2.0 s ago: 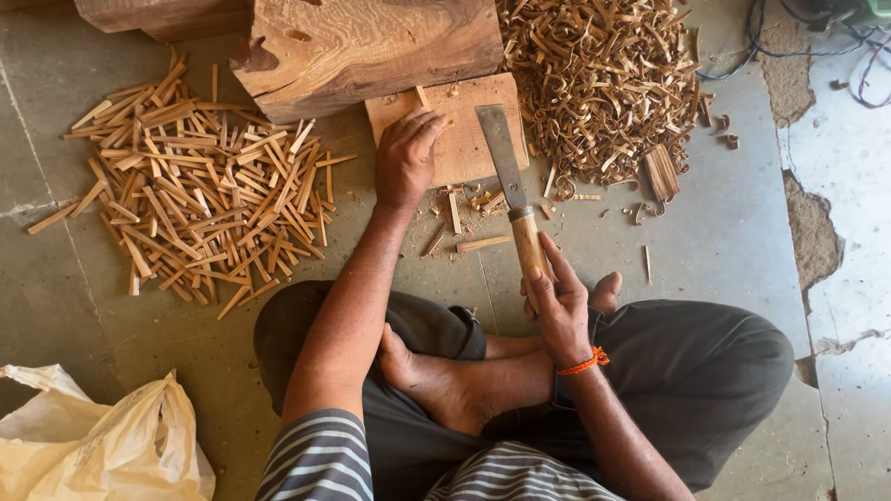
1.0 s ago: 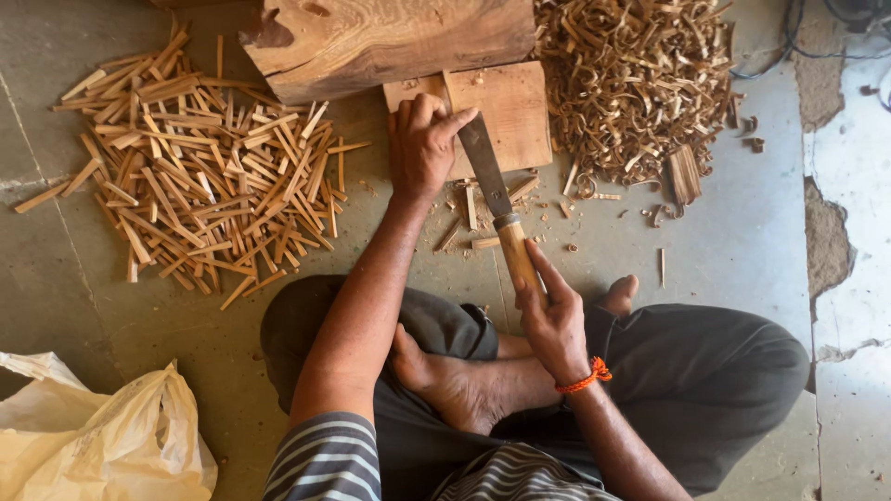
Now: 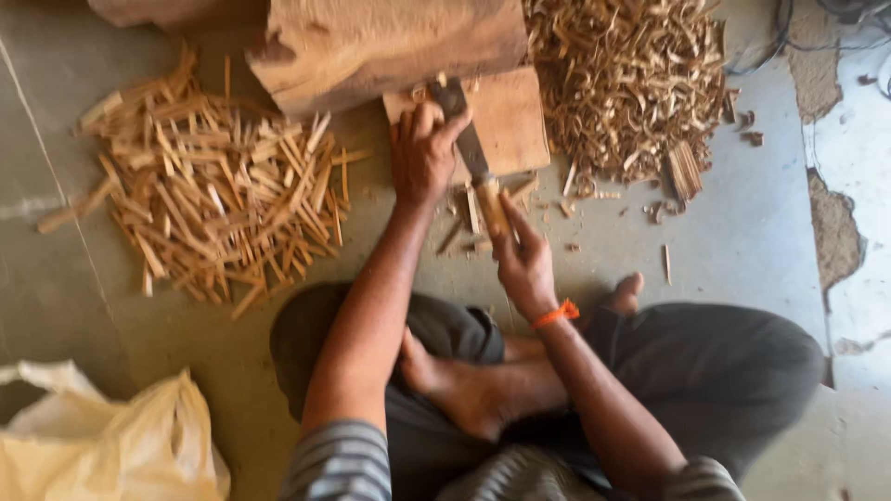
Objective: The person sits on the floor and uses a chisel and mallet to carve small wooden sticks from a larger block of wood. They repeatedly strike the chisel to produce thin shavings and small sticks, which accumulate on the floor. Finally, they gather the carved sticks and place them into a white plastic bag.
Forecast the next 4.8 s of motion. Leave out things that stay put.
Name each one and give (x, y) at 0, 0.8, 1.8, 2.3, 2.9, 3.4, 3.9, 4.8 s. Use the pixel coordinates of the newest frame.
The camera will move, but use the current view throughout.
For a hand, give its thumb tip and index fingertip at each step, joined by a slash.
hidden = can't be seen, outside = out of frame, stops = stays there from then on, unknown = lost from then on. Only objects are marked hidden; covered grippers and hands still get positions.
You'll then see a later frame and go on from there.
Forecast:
wooden-handled chisel: (483, 181) (514, 220) (526, 208) (504, 214) (486, 185) (520, 211) (488, 182) (545, 218)
left hand: (452, 129)/(469, 108) (453, 126)/(456, 96) (461, 127)/(454, 113) (454, 126)/(459, 111) (457, 132)/(462, 118) (462, 127)/(451, 109) (450, 131)/(459, 117) (439, 106)/(432, 101)
right hand: (499, 220)/(507, 188) (529, 284)/(539, 242) (538, 268)/(546, 230) (519, 273)/(527, 232) (496, 239)/(505, 203) (533, 269)/(542, 232) (502, 239)/(508, 205) (555, 277)/(563, 241)

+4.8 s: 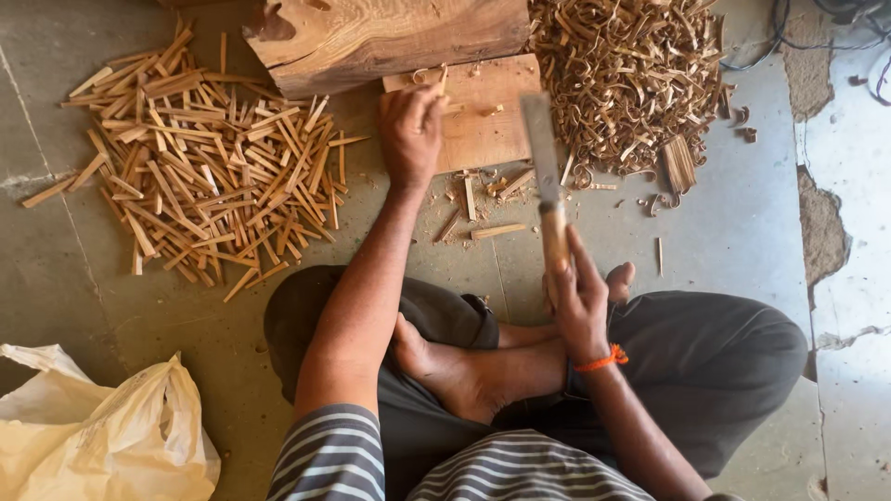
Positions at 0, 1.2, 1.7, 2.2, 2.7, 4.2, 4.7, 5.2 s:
wooden-handled chisel: (550, 206) (601, 210) (587, 212) (645, 258) (853, 291) (636, 118) (677, 138) (647, 138)
thin wooden stick: (441, 84) hidden (457, 142) stops
thin wooden stick: (517, 184) (517, 184) (514, 168) (499, 224) (473, 186) (503, 157) (510, 155) (509, 161)
left hand: (446, 94)/(439, 89) (513, 113)/(515, 106) (516, 186)/(513, 175) (512, 226)/(502, 204) (475, 192)/(472, 170) (512, 165)/(505, 153) (521, 165)/(511, 164) (521, 163)/(511, 159)
right hand: (559, 264)/(567, 230) (599, 264)/(602, 232) (594, 261)/(588, 231) (631, 335)/(663, 294) (825, 282)/(812, 283) (572, 93)/(600, 99) (608, 113)/(623, 107) (577, 123)/(603, 116)

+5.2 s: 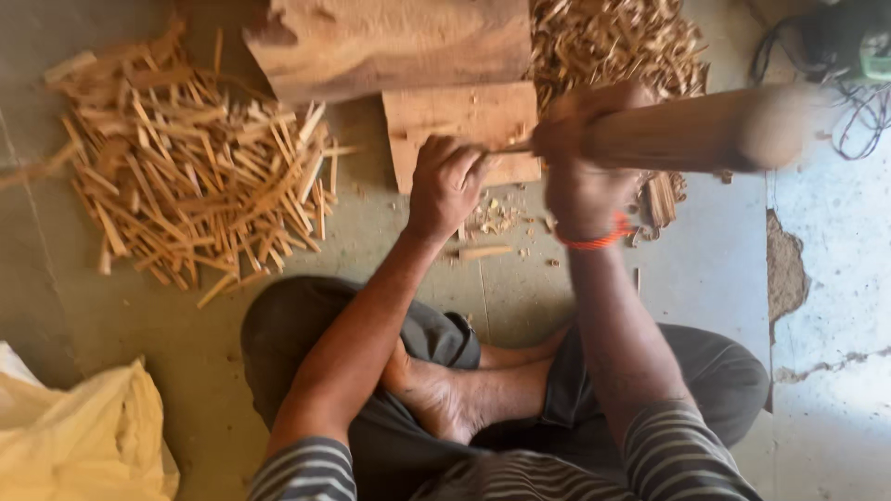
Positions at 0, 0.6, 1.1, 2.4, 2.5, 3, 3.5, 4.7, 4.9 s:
wooden-handled chisel: (620, 139) (544, 146) (646, 159) (657, 173) (591, 152) (590, 163) (584, 160) (522, 252) (493, 235)
thin wooden stick: (480, 154) (485, 163) (488, 170) hidden hidden hidden (501, 145) (445, 114) (438, 103)
left hand: (493, 158)/(483, 153) (491, 165)/(485, 151) (493, 173)/(481, 163) (492, 170)/(482, 166) (493, 186)/(487, 180) (493, 169)/(488, 158) (500, 164)/(505, 139) (454, 138)/(441, 97) (434, 129)/(445, 117)
right hand: (557, 118)/(582, 114) (503, 130)/(516, 120) (597, 118)/(622, 133) (601, 148)/(613, 156) (544, 127)/(560, 128) (542, 145)/(544, 157) (552, 153)/(574, 137) (538, 320)/(548, 281) (504, 301)/(516, 262)

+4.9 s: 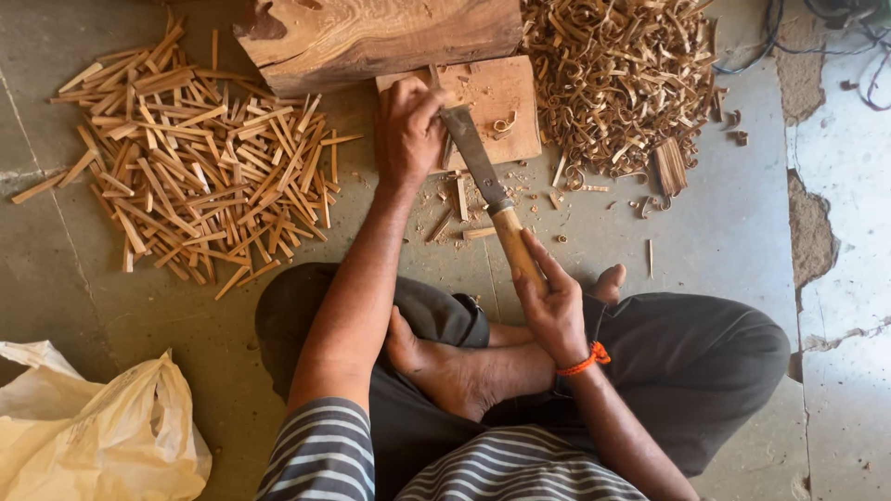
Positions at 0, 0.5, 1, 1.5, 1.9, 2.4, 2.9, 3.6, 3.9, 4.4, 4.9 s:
wooden-handled chisel: (500, 207) (482, 186) (487, 174) (505, 224) (557, 217) (501, 217) (496, 214) (473, 185) (520, 210) (540, 177) (513, 198)
thin wooden stick: (436, 82) (425, 76) (452, 82) (436, 93) (434, 84) (434, 82) (438, 84) (458, 93) (467, 96) (456, 72) (448, 74)
left hand: (437, 110)/(446, 96) (438, 99)/(445, 95) (452, 120)/(465, 110) (448, 124)/(440, 101) (447, 122)/(435, 99) (443, 118)/(436, 95) (438, 112)/(445, 110) (447, 125)/(458, 114) (465, 140)/(470, 133) (465, 110)/(461, 100) (456, 108)/(451, 94)
right hand: (515, 271)/(525, 232) (496, 248)/(508, 212) (492, 244)/(504, 209) (518, 284)/(530, 248) (556, 282)/(565, 246) (519, 277)/(530, 242) (510, 270)/(520, 235) (495, 252)/(486, 206) (517, 270)/(529, 230) (539, 244)/(556, 211) (528, 257)/(538, 224)

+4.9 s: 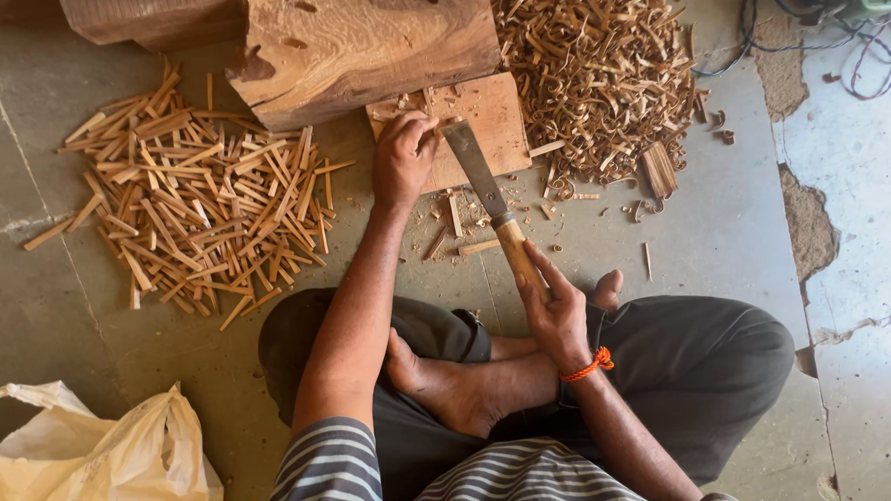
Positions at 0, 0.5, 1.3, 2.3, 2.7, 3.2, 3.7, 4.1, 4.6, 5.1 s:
wooden-handled chisel: (501, 220) (468, 180) (516, 209) (522, 214) (535, 232) (544, 237) (527, 224) (534, 205) (527, 213) (525, 214)
pale wooden stick: (455, 216) (455, 216) (455, 216) (455, 216) (455, 216) (455, 216) (455, 216) (450, 193) (461, 182) (439, 183)
left hand: (440, 135)/(433, 122) (434, 135)/(440, 117) (440, 139)/(431, 123) (403, 115)/(399, 108) (406, 110)/(386, 117) (495, 129)/(492, 101) (465, 107)/(477, 92) (461, 189)/(451, 176) (466, 194)/(466, 176) (433, 181)/(430, 177)
right hand: (522, 278)/(530, 244) (484, 238)/(490, 204) (528, 272)/(538, 235) (534, 274)/(539, 239) (539, 290)/(552, 251) (542, 292)/(556, 247) (530, 276)/(546, 242) (540, 261)/(546, 230) (531, 269)/(540, 235) (528, 271)/(537, 236)

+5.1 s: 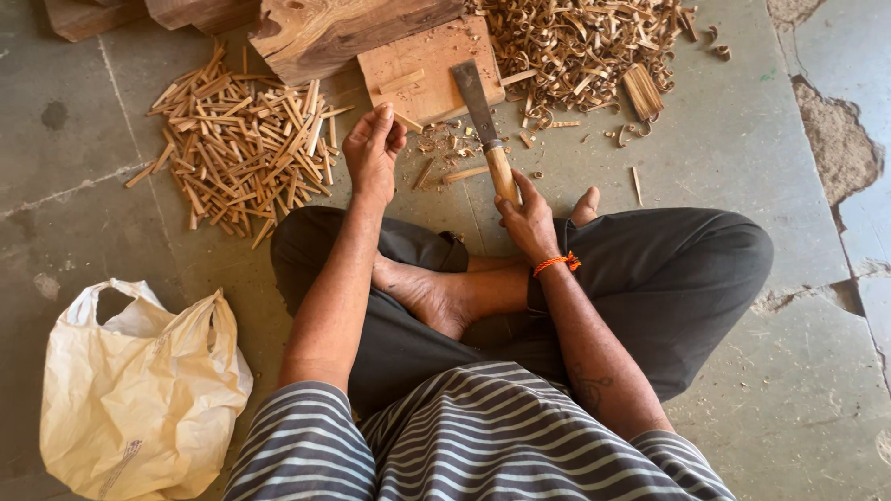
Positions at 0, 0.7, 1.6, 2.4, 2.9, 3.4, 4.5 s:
wooden-handled chisel: (491, 145) (493, 146) (493, 144) outside (775, 261) (750, 214) (704, 169)
pale wooden stick: (405, 121) (398, 118) (417, 149) (468, 171) (465, 168) (474, 167) (458, 178)
flat wooden stick: (465, 174) (465, 174) (465, 174) (480, 141) (468, 131) (469, 138) (412, 70)
left hand: (388, 112)/(390, 112) (376, 119)/(377, 108) (416, 126)/(416, 123) (476, 155)/(479, 146) (463, 142)/(473, 133) (471, 150)/(472, 139) (428, 102)/(416, 77)
right hand: (498, 199)/(513, 169) (499, 202)/(514, 171) (499, 201)/(516, 169) (802, 282)/(848, 263) (738, 331)/(752, 335) (753, 332)/(752, 336) (660, 246)/(694, 213)

